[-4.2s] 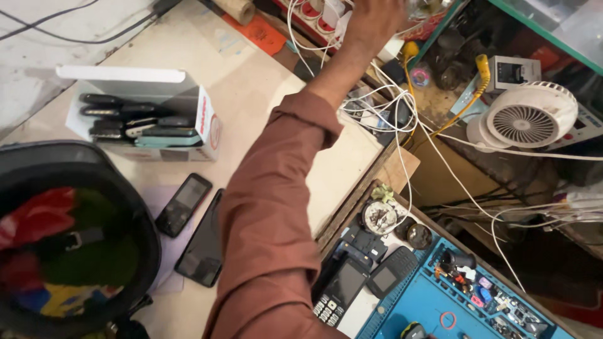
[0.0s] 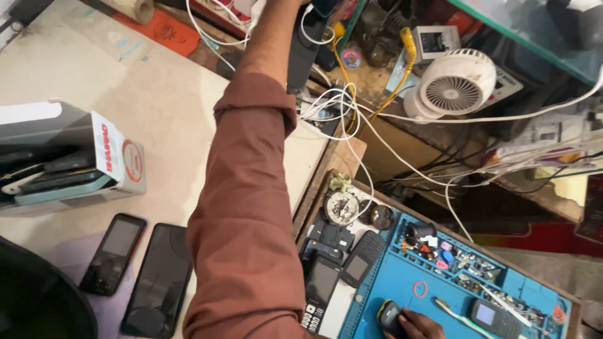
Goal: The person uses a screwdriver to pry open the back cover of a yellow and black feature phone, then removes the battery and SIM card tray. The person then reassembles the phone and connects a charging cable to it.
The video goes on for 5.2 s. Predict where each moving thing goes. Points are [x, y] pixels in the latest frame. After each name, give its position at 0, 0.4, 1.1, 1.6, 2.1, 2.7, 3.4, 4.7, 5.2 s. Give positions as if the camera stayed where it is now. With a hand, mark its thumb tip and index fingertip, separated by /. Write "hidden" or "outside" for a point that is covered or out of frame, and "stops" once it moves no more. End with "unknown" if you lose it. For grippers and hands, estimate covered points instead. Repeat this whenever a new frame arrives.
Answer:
yellow and black feature phone: [391, 318] [387, 321] outside outside outside outside outside outside outside
blue smartphone: [320, 8] [313, 7] [319, 29] [426, 68] hidden hidden hidden hidden hidden
black smartphone: [301, 58] [301, 58] [301, 58] [301, 58] [301, 58] [312, 44] [213, 57] [201, 127] [232, 171]
white charging cable: [316, 113] [316, 113] [316, 113] [316, 113] [316, 113] [316, 113] [246, 156] [252, 183] [273, 215]
left hand: outside outside [314, 46]/[304, 18] [392, 65]/[403, 50] outside/[348, 10] [313, 74]/[290, 15] [243, 39]/[211, 33] [226, 149]/[185, 120] [277, 162]/[240, 141]
right hand: [386, 327]/[400, 317] [380, 329]/[398, 321] outside/[389, 334] outside/[394, 334] outside/[393, 335] outside/[391, 335] outside outside outside

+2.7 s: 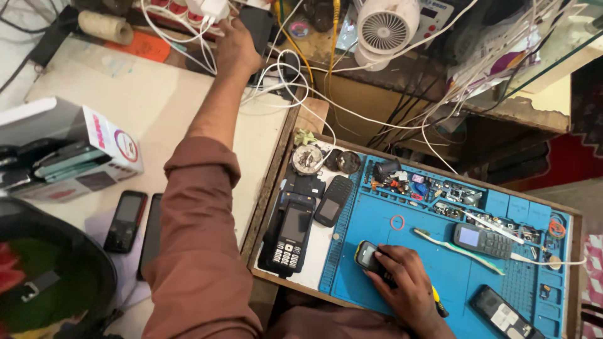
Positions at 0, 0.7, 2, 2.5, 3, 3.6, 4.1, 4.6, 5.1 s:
yellow and black feature phone: [375, 262] [372, 265] [370, 275] [396, 268] [438, 264] [409, 264] [396, 260] [398, 264] [400, 264]
black smartphone: [255, 33] [169, 59] [186, 129] [213, 151] [200, 146] stops
white charging cable: [264, 96] [209, 124] [238, 163] [254, 180] stops
left hand: [266, 60]/[231, 16] [186, 37]/[164, 42] [210, 140]/[171, 125] [245, 131]/[210, 122] [445, 256]/[440, 210] [407, 259]/[404, 228] [401, 266]/[402, 229] [403, 272]/[404, 233] [406, 277]/[410, 238]
right hand: [369, 273]/[378, 253] [366, 276]/[376, 256] [361, 288]/[371, 268] [385, 280]/[403, 259] [448, 276]/[444, 250] [426, 281]/[417, 255] [400, 279]/[406, 255] stops

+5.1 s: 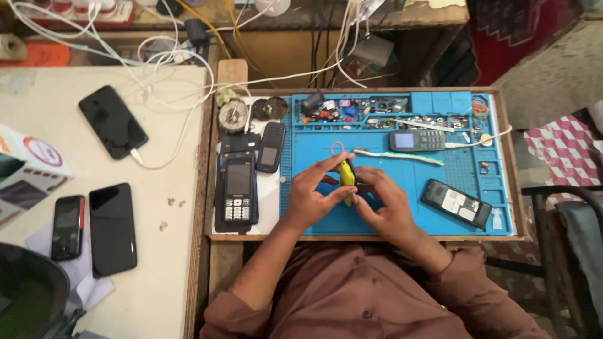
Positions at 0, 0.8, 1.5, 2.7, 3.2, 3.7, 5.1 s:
yellow and black feature phone: [348, 181] [348, 188] [356, 193] [355, 196] [355, 200] stops
left hand: [355, 189]/[346, 152] [349, 201]/[347, 168] [358, 209]/[352, 174] [357, 210]/[353, 170] [359, 208]/[352, 171] [359, 205]/[354, 173] [359, 203]/[354, 170]
right hand: [355, 198]/[356, 174] [353, 208]/[359, 176] [361, 208]/[360, 177] [362, 209]/[361, 177] [364, 210]/[363, 176] [362, 211]/[359, 181] [355, 217]/[358, 176]

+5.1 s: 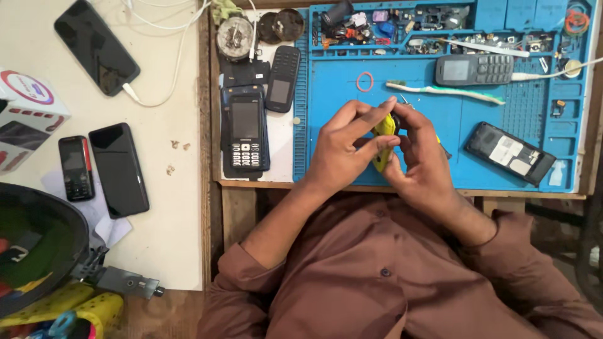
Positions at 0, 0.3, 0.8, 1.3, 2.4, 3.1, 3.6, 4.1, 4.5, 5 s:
yellow and black feature phone: [385, 139] [385, 138] [386, 130] [382, 133] [391, 132] [373, 139] [377, 140] [376, 142] [381, 140] [382, 141]
left hand: [395, 142]/[394, 98] [395, 139]/[393, 101] [389, 134]/[389, 101] [388, 134]/[388, 99] [390, 140]/[392, 105] [379, 129]/[377, 94] [386, 148]/[385, 102] [389, 145]/[383, 104] [392, 147]/[387, 105] [392, 147]/[391, 108]
right hand: [387, 157]/[398, 104] [383, 151]/[397, 106] [383, 150]/[396, 107] [383, 151]/[395, 105] [387, 149]/[398, 107] [382, 157]/[394, 109] [383, 159]/[390, 116] [383, 163]/[386, 120] [384, 162]/[391, 117] [387, 160]/[395, 118]

